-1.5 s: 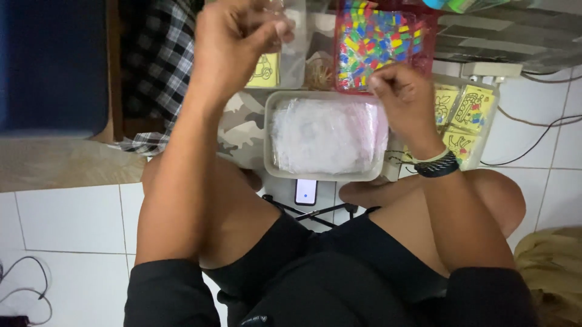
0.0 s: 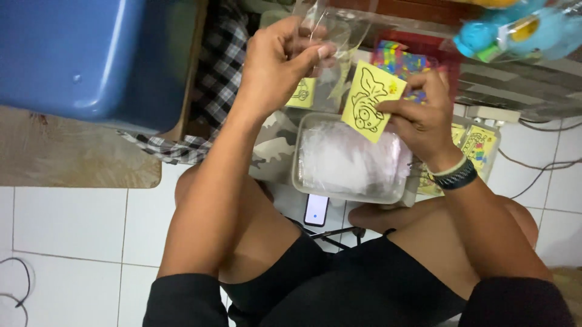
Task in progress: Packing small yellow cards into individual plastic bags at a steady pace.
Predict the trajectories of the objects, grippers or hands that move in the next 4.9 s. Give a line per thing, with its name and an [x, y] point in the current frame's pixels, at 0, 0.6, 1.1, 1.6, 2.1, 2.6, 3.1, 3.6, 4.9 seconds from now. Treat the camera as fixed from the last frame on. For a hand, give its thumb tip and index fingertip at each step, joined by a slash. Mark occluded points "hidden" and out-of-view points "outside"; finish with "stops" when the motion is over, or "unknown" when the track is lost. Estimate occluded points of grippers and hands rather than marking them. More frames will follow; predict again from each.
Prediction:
yellow fish card: [373, 101] [454, 97] [438, 107] [491, 69] [454, 82] [433, 90] [420, 99] [416, 103] [411, 115]
clear plastic bag: [332, 41] [375, 71] [369, 73] [392, 106] [388, 105] [393, 111] [404, 98] [399, 97] [402, 105]
left hand: [324, 51]/[324, 35] [359, 77]/[359, 66] [358, 85]/[362, 74] [376, 113]/[384, 103] [382, 117]/[390, 110] [382, 111]/[386, 107] [381, 106]/[382, 100] [370, 95]/[371, 92] [380, 116]/[385, 112]
right hand: [382, 122]/[380, 107] [448, 105]/[478, 71] [447, 99]/[462, 95] [499, 83]/[498, 80] [452, 92]/[479, 66] [444, 94]/[459, 72] [443, 101]/[442, 105] [415, 128]/[422, 124] [423, 109]/[424, 99]

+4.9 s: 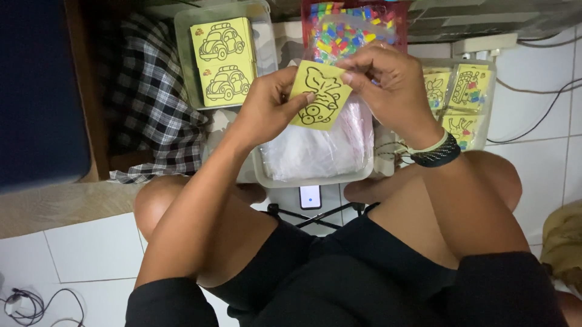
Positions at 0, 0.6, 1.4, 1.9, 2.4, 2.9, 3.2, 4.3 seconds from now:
yellow fish card: [320, 95] [267, 87] [266, 93] [296, 99] [309, 105] [315, 109] [315, 104] [234, 74]
clear plastic bag: [326, 82] [267, 74] [265, 78] [300, 83] [318, 90] [323, 95] [321, 88] [233, 67]
small multicolored packet strip: hidden hidden [367, 43] [348, 53] [374, 60] [331, 98] [321, 115] [251, 83]
left hand: [308, 98]/[312, 93] [258, 92]/[256, 83] [257, 102]/[254, 84] [284, 105]/[283, 95] [297, 112]/[297, 93] [300, 117]/[302, 99] [301, 111]/[302, 99] [225, 88]/[218, 72]
right hand: [348, 80]/[343, 69] [376, 50]/[375, 42] [368, 57]/[361, 49] [346, 91]/[349, 87] [381, 59]/[384, 54] [343, 89]/[339, 81] [361, 78]/[379, 45] [296, 92]/[293, 60]

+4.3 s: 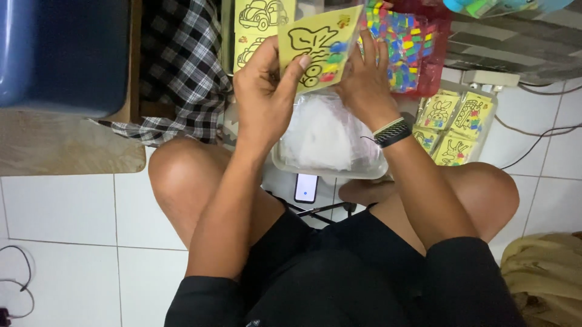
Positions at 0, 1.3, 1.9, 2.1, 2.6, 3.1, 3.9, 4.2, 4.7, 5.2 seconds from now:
yellow fish card: [318, 49] [350, 87] [356, 99] [358, 101] [361, 96] [370, 102] [374, 103] [367, 99] [365, 100] [365, 93]
clear plastic bag: [320, 41] [360, 75] [368, 88] [369, 88] [371, 77] [381, 84] [377, 89] [373, 86] [370, 86] [370, 79]
small multicolored packet strip: [333, 62] [354, 98] [360, 109] [363, 110] [369, 110] [380, 114] [390, 110] [379, 107] stops
thin wooden stick: hidden [451, 43] [412, 78] [396, 84] [363, 85] hidden hidden hidden hidden hidden
left hand: [304, 61]/[303, 43] [331, 93]/[334, 79] [339, 104]/[343, 87] [341, 106]/[343, 89] [352, 98]/[353, 90] [358, 104]/[361, 95] [359, 91]/[361, 92] [354, 88]/[357, 77] [357, 82]/[358, 81] [348, 85]/[349, 86]
right hand: [334, 84]/[340, 52] [479, 44]/[488, 42] [428, 75]/[433, 73] [414, 79]/[419, 78] [425, 80]/[471, 10] [405, 100]/[405, 81] [395, 91]/[400, 95] [390, 90]/[392, 91] [389, 96]/[388, 96] [390, 92]/[387, 97]

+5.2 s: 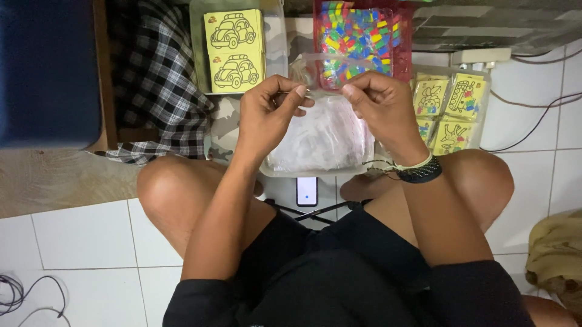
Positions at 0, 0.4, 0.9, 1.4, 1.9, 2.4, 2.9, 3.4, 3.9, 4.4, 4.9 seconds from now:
yellow fish card: [322, 94] [332, 96] [326, 108] [315, 106] [314, 105] [322, 110] [331, 101] [480, 78] [527, 106] [483, 93] [428, 86]
clear plastic bag: [325, 80] [335, 78] [328, 94] [317, 95] [316, 99] [322, 108] [331, 100] [480, 78] [527, 106] [483, 93] [428, 86]
small multicolored packet strip: [333, 109] [333, 111] [334, 114] [326, 113] [327, 109] [335, 119] [347, 113] [499, 86] [541, 111] [491, 97] hidden
left hand: [302, 90]/[305, 90] [311, 101]/[295, 48] [306, 95]/[318, 86] [297, 93]/[305, 84] [298, 100]/[294, 99] [298, 102]/[295, 98] [300, 99]/[295, 89] [310, 137]/[314, 113] [302, 148]/[312, 120] [314, 146]/[320, 117] [314, 147]/[319, 114]
right hand: [347, 89]/[347, 94] [354, 83]/[356, 93] [355, 81]/[350, 93] [336, 95]/[336, 83] [341, 99]/[340, 95] [347, 89]/[348, 83] [352, 91]/[358, 85] [517, 77]/[526, 71] [558, 105]/[560, 108] [501, 92]/[500, 95] [403, 99]/[420, 79]

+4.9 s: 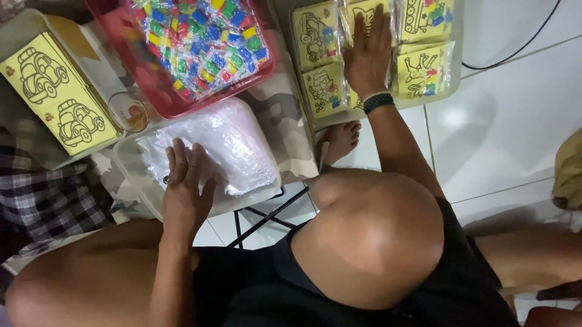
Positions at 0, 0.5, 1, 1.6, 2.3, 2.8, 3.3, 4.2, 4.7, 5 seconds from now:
yellow fish card: [367, 23] [363, 16] [346, 48] stops
clear plastic bag: [367, 23] [363, 16] [346, 48] stops
clear plastic bag: hidden hidden hidden hidden [198, 164] [146, 196] [143, 185] [140, 195] [160, 189] outside
left hand: [212, 182]/[199, 145] [215, 186]/[199, 152] [206, 172]/[192, 152] [197, 168]/[187, 150] [178, 167]/[178, 158] [132, 184]/[134, 189] [138, 189]/[133, 197] [141, 187]/[141, 188] [146, 201]/[154, 200] outside
right hand: [348, 46]/[358, 13] [350, 41]/[351, 8] [367, 48]/[368, 22] [209, 194]/[178, 171] [209, 156]/[210, 156] [131, 190]/[115, 182] [143, 157]/[141, 156] [163, 187]/[120, 166] [174, 173]/[166, 171] [156, 141]/[137, 133]

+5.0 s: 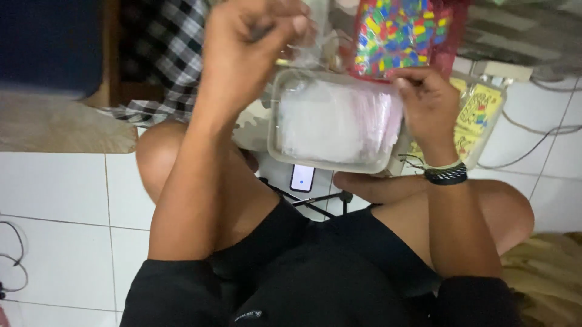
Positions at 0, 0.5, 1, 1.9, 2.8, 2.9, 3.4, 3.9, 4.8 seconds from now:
clear plastic bag: [307, 32] outside [212, 1] [276, 20] [364, 122] [363, 125] [359, 118] [355, 119] [365, 102]
yellow car card: hidden outside [281, 23] [357, 86] [456, 67] [454, 68] [423, 76] [410, 82] [384, 93]
left hand: [301, 23]/[304, 14] [204, 37]/[204, 27] [202, 39]/[201, 30] [268, 26]/[269, 22] [361, 122]/[363, 120] [360, 125]/[364, 122] [358, 122]/[362, 119] [355, 122]/[358, 120] [355, 111]/[351, 108]
right hand: [398, 85]/[399, 73] [271, 31]/outside [277, 16]/[278, 13] [376, 94]/[379, 75] [450, 85]/[475, 71] [451, 83]/[473, 75] [430, 88]/[447, 79] [425, 92]/[440, 72] [402, 92]/[408, 77]

